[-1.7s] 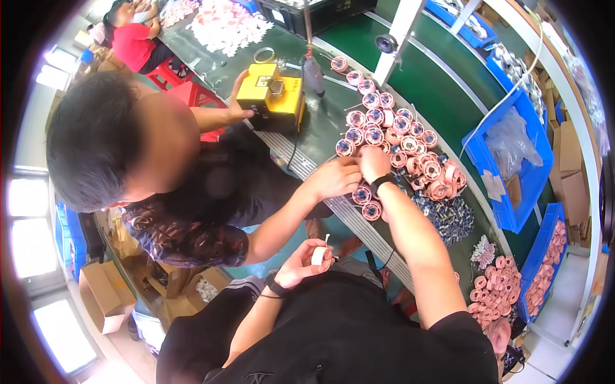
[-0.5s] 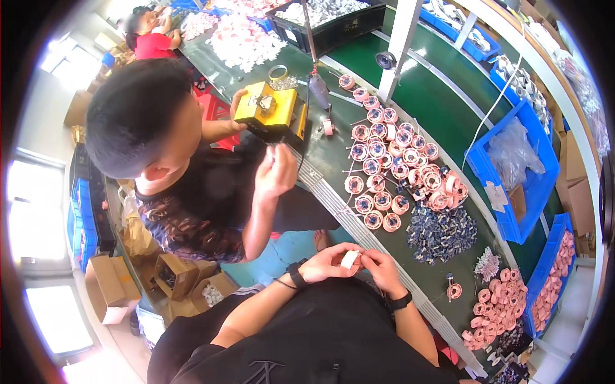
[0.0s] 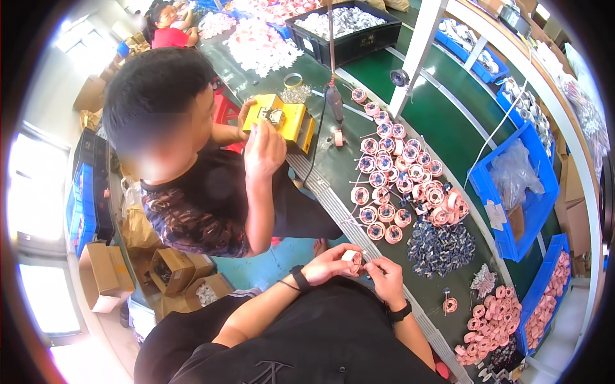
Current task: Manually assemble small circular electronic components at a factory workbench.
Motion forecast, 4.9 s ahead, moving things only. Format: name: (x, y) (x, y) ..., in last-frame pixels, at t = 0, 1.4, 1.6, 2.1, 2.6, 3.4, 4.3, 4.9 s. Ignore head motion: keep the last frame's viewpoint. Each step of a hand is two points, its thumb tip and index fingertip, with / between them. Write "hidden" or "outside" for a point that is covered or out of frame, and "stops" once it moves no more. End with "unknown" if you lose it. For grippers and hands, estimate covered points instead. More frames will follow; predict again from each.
pink ring housing with wired circuit board: (353, 260) (343, 246) (347, 252) (351, 256) (359, 256) (367, 257) (392, 246) (392, 246)
pink ring housing with wired circuit board: (450, 304) (450, 304) (450, 304) (450, 304) (450, 304) (450, 304) (450, 304) (427, 307)
left hand: (352, 262)/(362, 250) (334, 237)/(346, 229) (336, 244)/(355, 233) (343, 249)/(360, 233) (358, 260)/(364, 240) (363, 262)/(364, 245) (338, 257)/(339, 247) (381, 284)/(387, 270)
right hand: (368, 266)/(368, 264) (362, 256)/(361, 248) (355, 257)/(353, 249) (354, 259)/(361, 249) (366, 258)/(369, 250) (373, 260)/(376, 253) (434, 271)/(442, 272) (435, 299)/(442, 297)

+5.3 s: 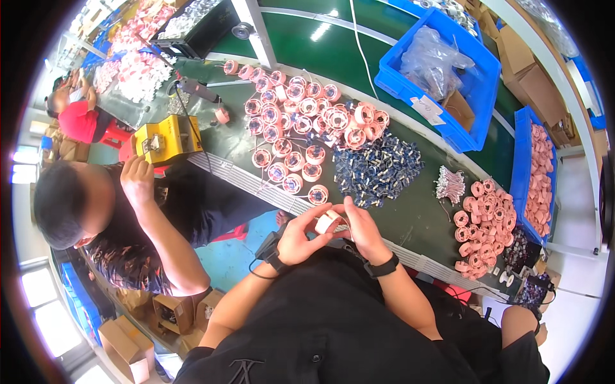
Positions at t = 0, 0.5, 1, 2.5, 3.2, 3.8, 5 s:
pink ring housing with wired circuit board: (328, 223) (308, 219) (316, 229) (314, 227) (310, 231) (336, 182) (328, 182)
left hand: (331, 237)/(329, 206) (306, 223)/(311, 202) (300, 211)/(319, 210) (303, 217)/(318, 206) (309, 233)/(310, 219) (317, 208)/(319, 209) (294, 222)/(303, 220)
right hand: (346, 201)/(332, 211) (333, 227)/(334, 229) (326, 227)/(330, 224) (321, 227)/(324, 222) (319, 229)/(318, 219) (342, 184)/(345, 185) (358, 161)/(366, 159)

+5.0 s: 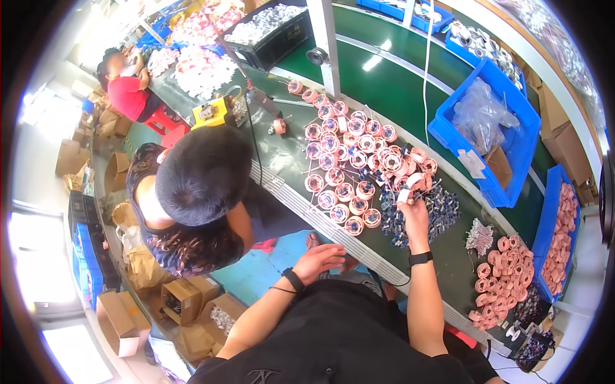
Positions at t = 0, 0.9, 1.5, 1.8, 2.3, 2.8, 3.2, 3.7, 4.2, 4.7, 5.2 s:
pink ring housing: (406, 197) (345, 256) (345, 260) (344, 257) (337, 258) (329, 258) (345, 267) (364, 269) (382, 272) (397, 263) (397, 263)
small blue circuit board with wire: hidden (345, 234) (362, 245) (363, 253) (362, 260) (372, 255) (371, 258) (376, 260) (385, 263) (368, 258) (363, 271)
left hand: (333, 249)/(341, 248) (339, 246)/(349, 249) (350, 263)/(355, 251) (344, 252)/(359, 247) (334, 241)/(354, 246) (321, 237)/(343, 248) (342, 255)/(354, 257) (374, 262)/(377, 265) (379, 264)/(383, 266) (364, 258)/(368, 252) (357, 269)/(370, 273)
right hand: (401, 203)/(409, 201) (346, 269)/(354, 242) (370, 256)/(363, 249) (372, 258)/(365, 252) (364, 260)/(364, 263) (379, 245)/(370, 242) (376, 251)/(376, 234) (389, 252)/(385, 240) (396, 258)/(390, 255) (407, 252)/(403, 249) (404, 258)/(399, 252)

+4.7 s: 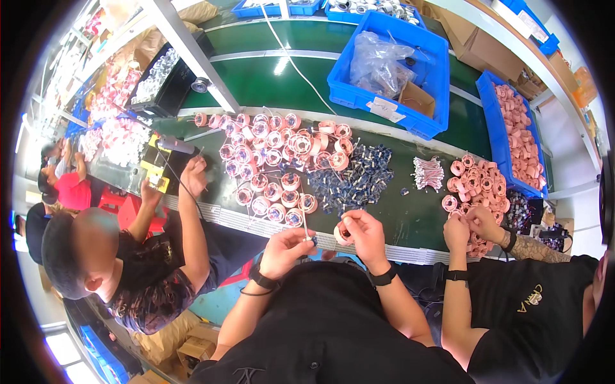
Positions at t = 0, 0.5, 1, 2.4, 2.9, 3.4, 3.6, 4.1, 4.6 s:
pink ring housing: (344, 233) (344, 234) (341, 245) hidden hidden (335, 275) (332, 276) (328, 277) (326, 276)
small blue circuit board with wire: (312, 241) (315, 256) (325, 241) (331, 251) (327, 258) (329, 272) (320, 274) stops
left hand: (309, 243)/(310, 236) (308, 257)/(323, 254) (321, 243)/(325, 232) (327, 254)/(326, 249) (323, 261)/(322, 256) (324, 275)/(323, 270) (315, 273)/(317, 271) stops
right hand: (349, 219)/(344, 218) (348, 226)/(341, 223) (343, 239)/(340, 236) (342, 253)/(341, 248) (338, 259)/(337, 254) (334, 274)/(335, 270) (327, 275)/(326, 273) (328, 273)/(326, 270) (322, 271)/(322, 270)

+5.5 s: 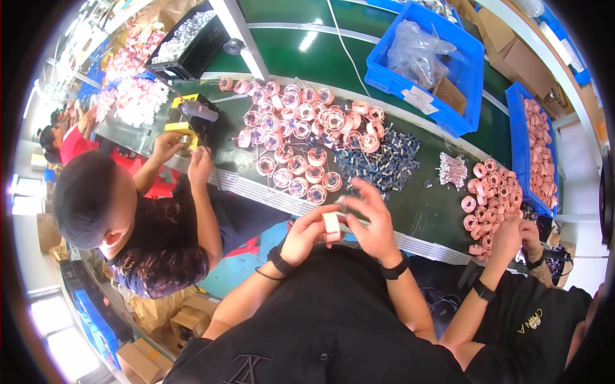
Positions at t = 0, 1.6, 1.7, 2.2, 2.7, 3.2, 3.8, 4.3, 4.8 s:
pink ring housing: (331, 227) (328, 210) (329, 210) (330, 212) (325, 212) (260, 193) (252, 172) stops
small blue circuit board with wire: (343, 213) (338, 220) (339, 219) (332, 210) (326, 213) (260, 193) (252, 172) stops
pink ring housing with wired circuit board: hidden hidden hidden hidden hidden hidden hidden (366, 127) (331, 183)
left hand: (326, 222)/(336, 208) (311, 201)/(325, 194) (312, 202)/(325, 194) (318, 207)/(330, 197) (330, 217)/(330, 202) (267, 192)/(265, 189) (255, 176)/(246, 175) (264, 186)/(256, 185) (300, 199)/(304, 189)
right hand: (356, 208)/(354, 193) (343, 222)/(341, 215) (342, 221)/(339, 214) (338, 214)/(343, 204) (336, 211)/(336, 204) (349, 217)/(351, 208) (360, 187)/(362, 188) (364, 126)/(379, 122) (341, 177)/(340, 167)

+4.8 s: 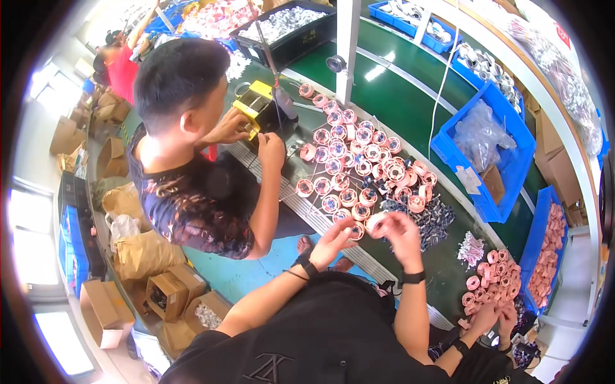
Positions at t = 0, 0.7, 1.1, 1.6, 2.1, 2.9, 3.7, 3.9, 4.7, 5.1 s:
pink ring housing with wired circuit board: (377, 225) (343, 246) (345, 252) (349, 252) (351, 243) (356, 249) (320, 240) (310, 238) (328, 166) (336, 166)
left hand: (345, 228)/(350, 220) (340, 234)/(352, 235) (334, 231)/(354, 236) (339, 234)/(355, 237) (339, 233)/(351, 226) (355, 247)/(362, 231) (319, 243)/(321, 229) (310, 237)/(313, 224) (277, 249)/(283, 244) (275, 252)/(280, 248)
right hand: (387, 223)/(389, 214) (368, 243)/(365, 239) (358, 260)/(363, 260) (363, 253)/(366, 246) (364, 248)/(361, 241) (360, 247)/(364, 232) (327, 239)/(327, 228) (317, 237)/(318, 227) (323, 166)/(328, 165) (338, 162)/(347, 160)

